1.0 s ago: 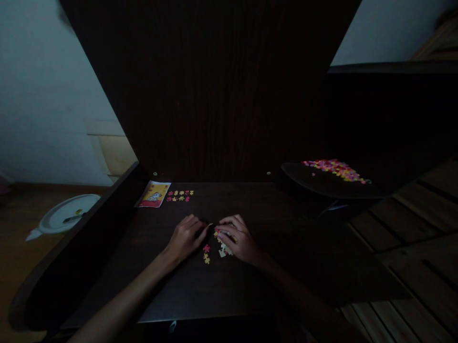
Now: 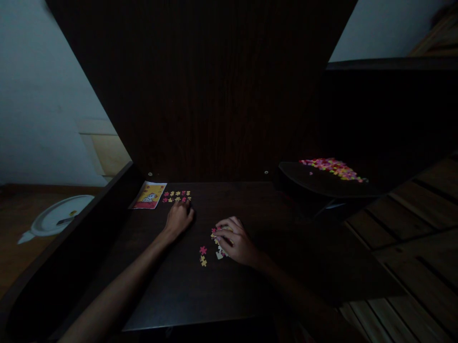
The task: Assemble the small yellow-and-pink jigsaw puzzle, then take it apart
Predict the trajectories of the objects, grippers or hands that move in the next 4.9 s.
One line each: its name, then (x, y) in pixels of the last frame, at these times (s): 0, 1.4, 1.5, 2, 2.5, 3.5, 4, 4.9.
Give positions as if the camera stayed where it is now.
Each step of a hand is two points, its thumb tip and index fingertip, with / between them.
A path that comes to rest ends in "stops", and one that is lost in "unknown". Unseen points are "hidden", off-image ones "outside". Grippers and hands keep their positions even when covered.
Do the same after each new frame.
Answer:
yellow puzzle piece: hidden hidden hidden hidden (209, 238) (165, 208) hidden hidden
left hand: (191, 209)/(191, 207) (188, 209)/(191, 203) (188, 209)/(191, 203) (209, 231)/(215, 228) (205, 236)/(208, 237) (157, 220)/(163, 209) (162, 208)/(161, 207) (168, 208)/(169, 210)
right hand: (218, 237)/(212, 237) (222, 234)/(215, 233) (224, 230)/(218, 229) (223, 236)/(218, 231) (224, 237)/(214, 236) stops

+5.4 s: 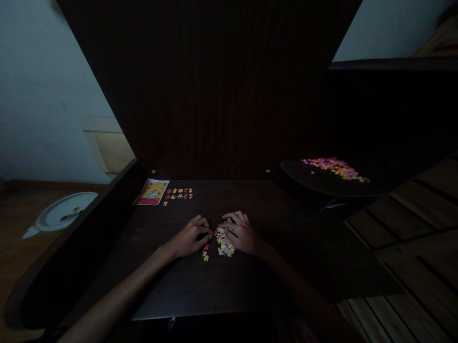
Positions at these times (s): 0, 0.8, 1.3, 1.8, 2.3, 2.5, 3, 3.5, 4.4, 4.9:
pink puzzle piece: hidden hidden hidden (217, 224) (207, 214) (185, 207) (172, 202) stops
left hand: (212, 237)/(215, 239) (211, 230)/(214, 230) (208, 224)/(210, 225) (211, 232)/(212, 231) (203, 220)/(206, 217) (182, 218)/(185, 209) (169, 215)/(173, 205) (165, 213)/(165, 207) (206, 231)/(210, 227) (212, 235)/(212, 233)

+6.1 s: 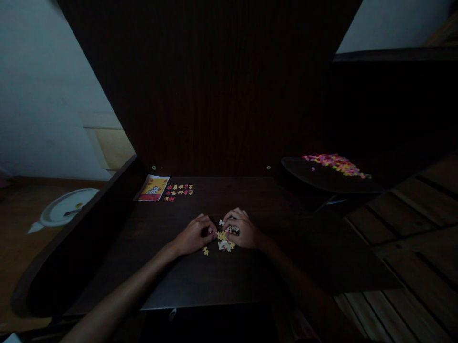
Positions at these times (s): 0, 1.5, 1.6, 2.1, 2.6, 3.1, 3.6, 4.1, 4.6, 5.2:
yellow puzzle piece: hidden hidden hidden (216, 230) (184, 204) (179, 200) stops
whitish puzzle piece: (213, 232) (198, 227) (201, 232) (202, 234) stops
yellow puzzle piece: hidden hidden hidden hidden hidden hidden hidden (222, 234) (222, 236) (209, 232)
left hand: (216, 235)/(216, 235) (196, 232)/(196, 235) (198, 236)/(200, 237) (215, 237)/(221, 230) (186, 207)/(183, 209) (181, 204)/(179, 205) (179, 204)/(179, 200) (214, 230)/(219, 229) (219, 240)/(223, 236) (207, 235)/(211, 232)
right hand: (226, 235)/(224, 233) (222, 222)/(220, 224) (222, 222)/(220, 224) (218, 232)/(219, 224) (221, 226)/(220, 224) (224, 221)/(223, 224) (231, 218)/(227, 220) (227, 229)/(220, 227) (225, 236)/(224, 234) (228, 239)/(220, 233)

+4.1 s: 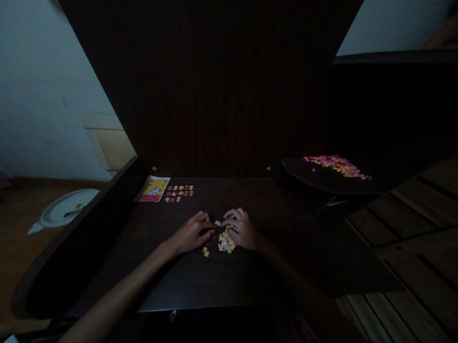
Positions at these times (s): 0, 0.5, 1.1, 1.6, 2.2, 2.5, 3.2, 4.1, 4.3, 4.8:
yellow-and-pink puzzle piece: hidden hidden hidden hidden (200, 221) (184, 207) (185, 199) stops
yellow puzzle piece: (223, 235) (222, 237) (209, 234) (212, 238) (215, 244) stops
left hand: (214, 231)/(219, 230) (219, 241)/(223, 238) (207, 236)/(212, 233) (216, 240)/(222, 238) (200, 226)/(202, 225) (183, 213)/(186, 212) (182, 206)/(186, 201) (221, 257)/(226, 251) (221, 256)/(225, 253) (220, 253)/(221, 257)
right hand: (228, 230)/(220, 229) (225, 237)/(224, 235) (228, 240)/(220, 234) (229, 240)/(226, 238) (230, 238)/(228, 239) (230, 238)/(227, 239) (234, 237)/(230, 237) (227, 250)/(226, 243) stops

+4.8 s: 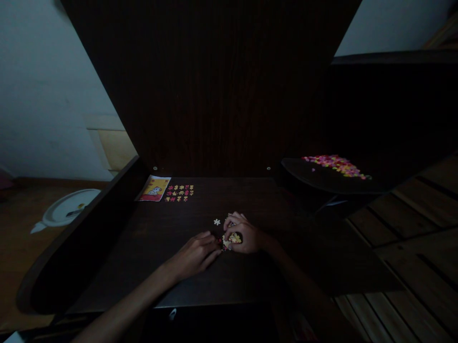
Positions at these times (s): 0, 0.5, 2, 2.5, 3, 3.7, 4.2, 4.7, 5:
yellow-and-pink puzzle piece: (221, 247) (191, 203) (191, 199) stops
left hand: (220, 252)/(221, 256) (192, 203)/(191, 208) (180, 207)/(181, 204) (178, 208)/(178, 204) (178, 207)/(177, 204) (179, 209)/(182, 202) (184, 212)/(189, 204) (223, 244)/(225, 229) (206, 230)/(210, 230)
right hand: (229, 247)/(227, 243) (229, 247)/(227, 243) (229, 247)/(227, 244) (229, 247)/(227, 244) (231, 247)/(227, 244) (233, 249)/(227, 244) (229, 246)/(229, 246) (225, 236)/(226, 231) (223, 235)/(224, 232)

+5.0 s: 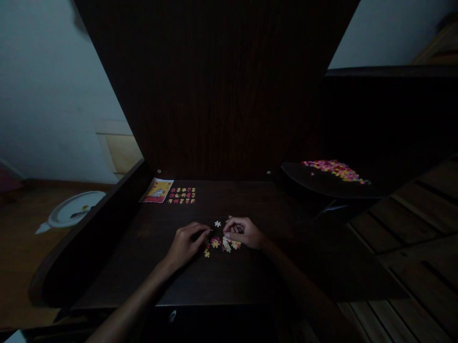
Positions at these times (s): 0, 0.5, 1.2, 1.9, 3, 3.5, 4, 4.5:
pink puzzle piece: (210, 230) (189, 218) (168, 207) stops
yellow-and-pink puzzle piece: hidden hidden hidden hidden hidden (226, 247) (181, 219) (173, 211)
left hand: (207, 231)/(211, 231) (164, 214)/(168, 211) (166, 211)/(167, 208) (166, 210)/(167, 208) (208, 252)/(212, 249) (225, 251)/(227, 250) (180, 219)/(181, 220) (173, 212)/(175, 212)
right hand: (223, 237)/(224, 234) (225, 235)/(226, 234) (227, 232)/(227, 232) (230, 234)/(230, 234) (229, 254)/(226, 248) stops

